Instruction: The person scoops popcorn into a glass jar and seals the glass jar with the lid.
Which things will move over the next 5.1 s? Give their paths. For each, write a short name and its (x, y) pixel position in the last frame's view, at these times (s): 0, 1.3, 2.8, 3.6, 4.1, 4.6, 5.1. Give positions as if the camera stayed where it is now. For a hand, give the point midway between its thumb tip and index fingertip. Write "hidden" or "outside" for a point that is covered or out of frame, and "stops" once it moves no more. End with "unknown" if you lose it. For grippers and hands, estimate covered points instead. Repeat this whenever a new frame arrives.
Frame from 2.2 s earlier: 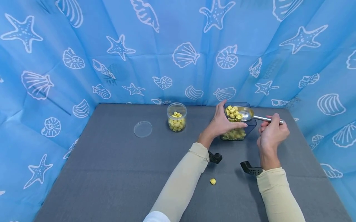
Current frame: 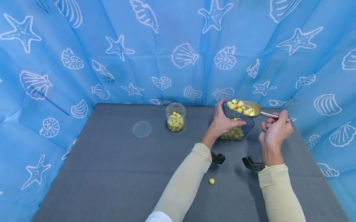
metal scoop: (254, 110) (242, 105) (204, 103) (199, 107) (196, 106) (195, 106) (210, 101)
left hand: (239, 108) (223, 101) (183, 102) (183, 107) stops
right hand: (281, 112) (271, 106) (227, 101) (222, 101) (219, 100) (217, 100) (238, 96)

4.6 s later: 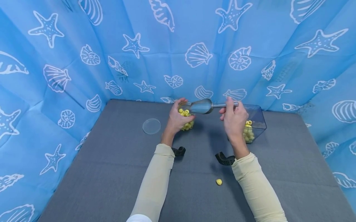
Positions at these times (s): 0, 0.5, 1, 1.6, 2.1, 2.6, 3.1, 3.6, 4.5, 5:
metal scoop: (207, 106) (223, 102) (244, 101) (257, 106) (261, 105) (253, 114) (249, 116) (248, 117) (247, 119) (246, 119)
left hand: (193, 107) (194, 108) (196, 106) (222, 104) (244, 111) (251, 111) stops
right hand: (230, 101) (251, 97) (276, 97) (290, 99) (294, 97) (278, 101) (270, 104) (266, 109) (261, 109) (262, 110)

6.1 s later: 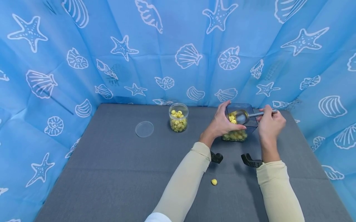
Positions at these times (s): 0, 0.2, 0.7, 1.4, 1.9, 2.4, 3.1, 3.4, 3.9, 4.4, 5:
metal scoop: (244, 117) (244, 116) (245, 114) (248, 112) (250, 113) (252, 112) (255, 111) (251, 108) (244, 104) (239, 102) (223, 100)
left hand: (241, 112) (241, 112) (241, 112) (241, 112) (241, 112) (242, 112) (241, 112) (240, 112) (238, 108) (224, 102) (202, 99)
right hand: (267, 108) (270, 109) (271, 111) (274, 114) (276, 115) (276, 116) (282, 115) (278, 111) (272, 105) (267, 103) (249, 101)

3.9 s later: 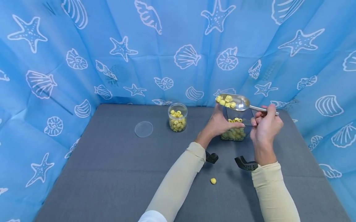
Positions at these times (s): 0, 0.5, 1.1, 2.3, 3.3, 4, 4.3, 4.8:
metal scoop: (243, 104) (237, 101) (221, 100) (202, 107) (196, 108) (195, 108) (203, 106) (219, 102)
left hand: (236, 108) (222, 102) (200, 99) (184, 107) (183, 108) (183, 107) (184, 108) (186, 103)
right hand: (270, 105) (264, 103) (247, 101) (225, 106) (219, 104) (217, 104) (227, 102) (243, 101)

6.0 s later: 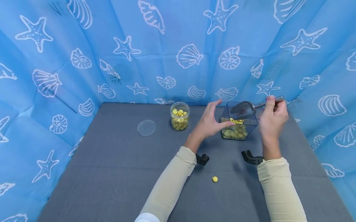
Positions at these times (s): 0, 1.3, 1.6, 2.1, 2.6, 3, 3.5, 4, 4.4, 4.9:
metal scoop: (248, 110) (239, 114) (237, 115) (239, 117) (240, 118) (241, 118) (242, 118) (245, 115) (245, 113) (249, 113)
left hand: (231, 110) (241, 111) stops
right hand: (273, 97) (249, 106) (247, 107) (249, 108) (249, 109) (259, 108) (262, 110) (269, 110) (269, 111) (273, 114)

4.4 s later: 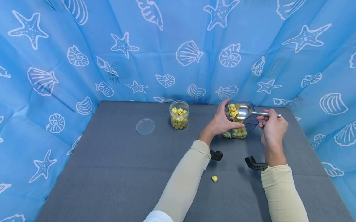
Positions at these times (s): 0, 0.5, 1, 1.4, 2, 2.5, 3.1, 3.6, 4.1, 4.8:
metal scoop: (245, 112) (249, 112) (252, 112) (252, 113) (255, 112) (256, 112) (255, 113) (256, 113) (257, 112) (252, 108)
left hand: (241, 110) (241, 110) (241, 110) (243, 108) (243, 107) (244, 107) (244, 108) (244, 108) (243, 107) (235, 103)
right hand: (270, 110) (274, 113) (278, 114) (279, 115) (282, 117) (283, 117) (282, 117) (283, 117) (284, 117) (279, 113)

